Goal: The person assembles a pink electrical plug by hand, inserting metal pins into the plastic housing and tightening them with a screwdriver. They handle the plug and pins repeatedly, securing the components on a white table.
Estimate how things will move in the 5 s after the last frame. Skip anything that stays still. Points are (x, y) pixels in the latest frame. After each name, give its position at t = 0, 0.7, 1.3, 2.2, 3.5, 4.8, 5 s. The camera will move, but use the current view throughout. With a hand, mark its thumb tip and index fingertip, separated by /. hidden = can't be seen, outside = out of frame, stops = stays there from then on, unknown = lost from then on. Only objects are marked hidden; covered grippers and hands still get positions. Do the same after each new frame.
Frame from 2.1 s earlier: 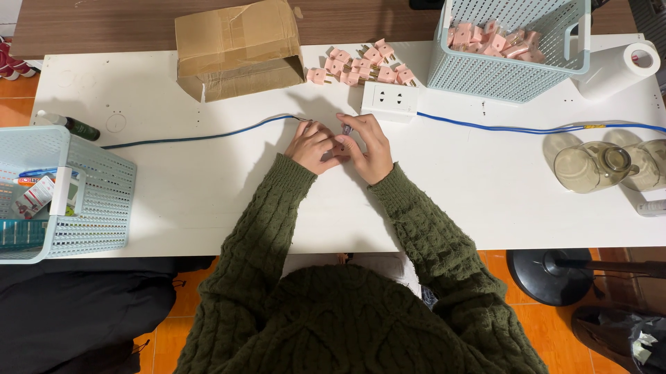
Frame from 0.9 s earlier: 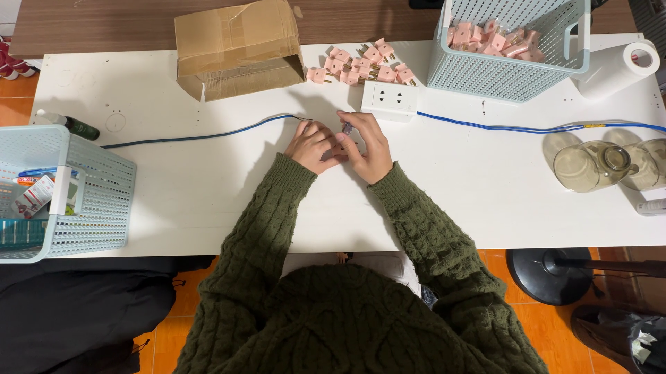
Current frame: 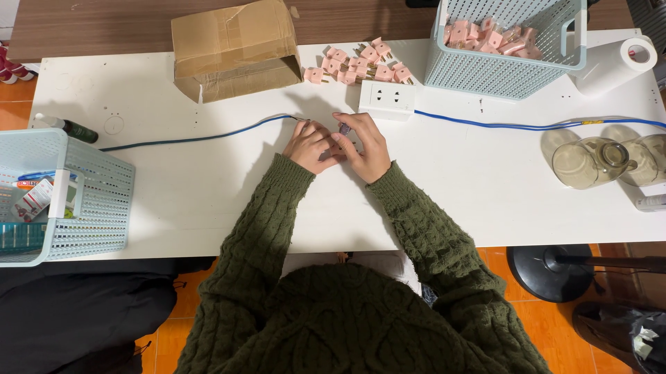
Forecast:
pink plug body with metal pins: (337, 150) (337, 150) (336, 149) (336, 149) (340, 145) (313, 118) (310, 118)
small translucent screwdriver: (343, 130) (343, 130) (343, 131) (344, 129) (368, 118) (360, 158) (360, 155)
left hand: (344, 157)/(334, 146) (344, 157)/(333, 146) (343, 157)/(333, 147) (344, 157)/(334, 146) (344, 154)/(336, 144) (296, 108)/(307, 104) (292, 107)/(302, 103)
right hand: (335, 133)/(336, 113) (335, 134)/(336, 114) (337, 134)/(337, 114) (337, 133)/(337, 112) (371, 116)/(372, 93) (341, 154)/(338, 152) (343, 152)/(340, 149)

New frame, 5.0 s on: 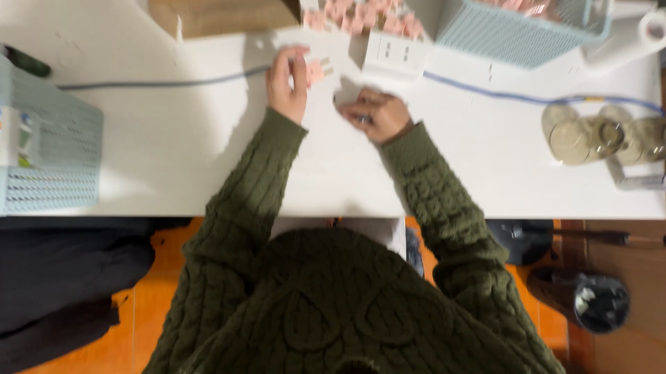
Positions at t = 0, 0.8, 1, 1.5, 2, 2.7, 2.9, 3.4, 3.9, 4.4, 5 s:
pink plug body with metal pins: (314, 72) (310, 68) (311, 68) (312, 68) (320, 77) (340, 104) (346, 111) stops
pink plug cover: hidden hidden hidden hidden hidden (342, 102) (348, 109) (345, 115) (345, 114) (346, 114) (367, 91)
small translucent screwdriver: (364, 119) (356, 121) (355, 120) (353, 117) (359, 112) (363, 115) (368, 122) (364, 120) (364, 119) (364, 119) (384, 102)
left hand: (296, 57)/(307, 53) (293, 56)/(303, 51) (294, 57)/(303, 51) (294, 58)/(305, 50) (304, 64)/(312, 61) (336, 86)/(345, 80) (346, 95)/(353, 85) (338, 126)/(350, 93) (337, 128)/(347, 88) (336, 129)/(346, 86) (342, 129)/(346, 91)
right hand: (346, 114)/(342, 110) (347, 114)/(331, 103) (349, 114)/(331, 98) (340, 109)/(332, 100) (348, 103)/(341, 98) (343, 112)/(342, 95) (346, 120)/(348, 101) (344, 127)/(346, 109) (345, 127)/(345, 108) (346, 128)/(345, 107) (366, 103)/(371, 85)

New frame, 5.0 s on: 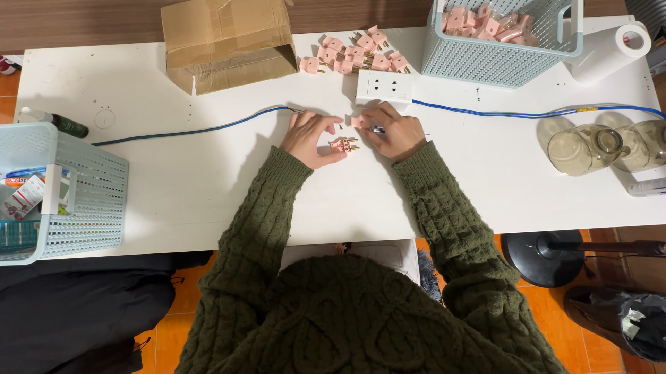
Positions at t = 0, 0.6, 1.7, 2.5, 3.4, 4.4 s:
small translucent screwdriver: (377, 130) (373, 123) (367, 114) (360, 118) (354, 128) (354, 127)
left hand: (341, 158)/(341, 123) (348, 154)/(343, 141) (345, 152)/(340, 142) (349, 146)/(338, 142) (346, 152)/(332, 145) (342, 155)/(334, 145)
right hand: (361, 132)/(364, 115) (362, 133)/(362, 115) (369, 115)/(374, 90) (361, 124)/(362, 99) (348, 131)/(347, 114) (356, 131)/(350, 112)

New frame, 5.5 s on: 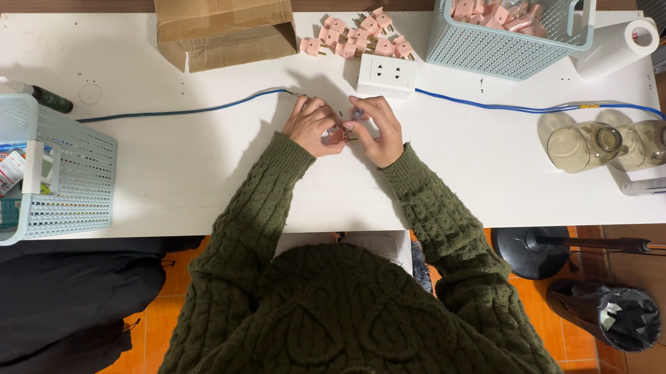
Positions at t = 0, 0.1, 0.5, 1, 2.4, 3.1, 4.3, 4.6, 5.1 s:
small translucent screwdriver: (357, 115) (357, 110) (384, 99) (386, 93) (364, 97) (362, 98) stops
blue cable with stripped ends: (189, 110) (189, 110) (189, 110) (189, 110) (189, 110) (189, 110) (190, 114) (202, 123) (210, 128)
small pink cord clamp: hidden hidden hidden (337, 110) (323, 113) stops
left hand: (344, 140)/(332, 131) (343, 142)/(334, 131) (343, 137)/(337, 126) (341, 116)/(336, 109) (324, 119)/(318, 108) (321, 120)/(316, 112) (279, 98)/(275, 102) (309, 106)/(307, 108) (332, 115)/(325, 123)
right hand: (348, 121)/(352, 98) (358, 117)/(357, 93) (376, 101)/(385, 85) (387, 94)/(392, 83) (378, 104)/(373, 101) (377, 105)/(374, 103) (357, 116)/(360, 109) (346, 124)/(352, 115) (343, 127)/(346, 122)

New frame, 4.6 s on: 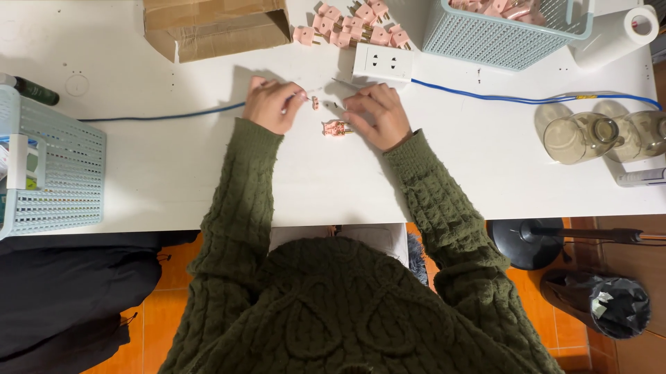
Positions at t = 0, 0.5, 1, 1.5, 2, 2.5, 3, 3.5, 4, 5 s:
blue cable with stripped ends: (193, 114) (201, 119) (201, 119) (201, 120) (200, 120) (202, 118) (200, 119) (202, 119) (211, 115) (203, 120)
left hand: (304, 96)/(301, 98) (328, 106)/(320, 114) (328, 107)/(321, 114) (329, 108)/(321, 114) (328, 107)/(322, 114) (328, 107)/(322, 116) (330, 108)/(324, 115) (328, 107)/(322, 114) (319, 105)/(309, 106) (329, 132)/(317, 123)
right hand: (342, 115)/(348, 106) (338, 117)/(341, 113) (340, 116)/(342, 113) (340, 116)/(342, 112) (341, 115)/(342, 114) (339, 116)/(342, 116) (340, 116)/(341, 116) (343, 113)/(344, 117) (346, 117)/(347, 110) (346, 127)/(350, 122)

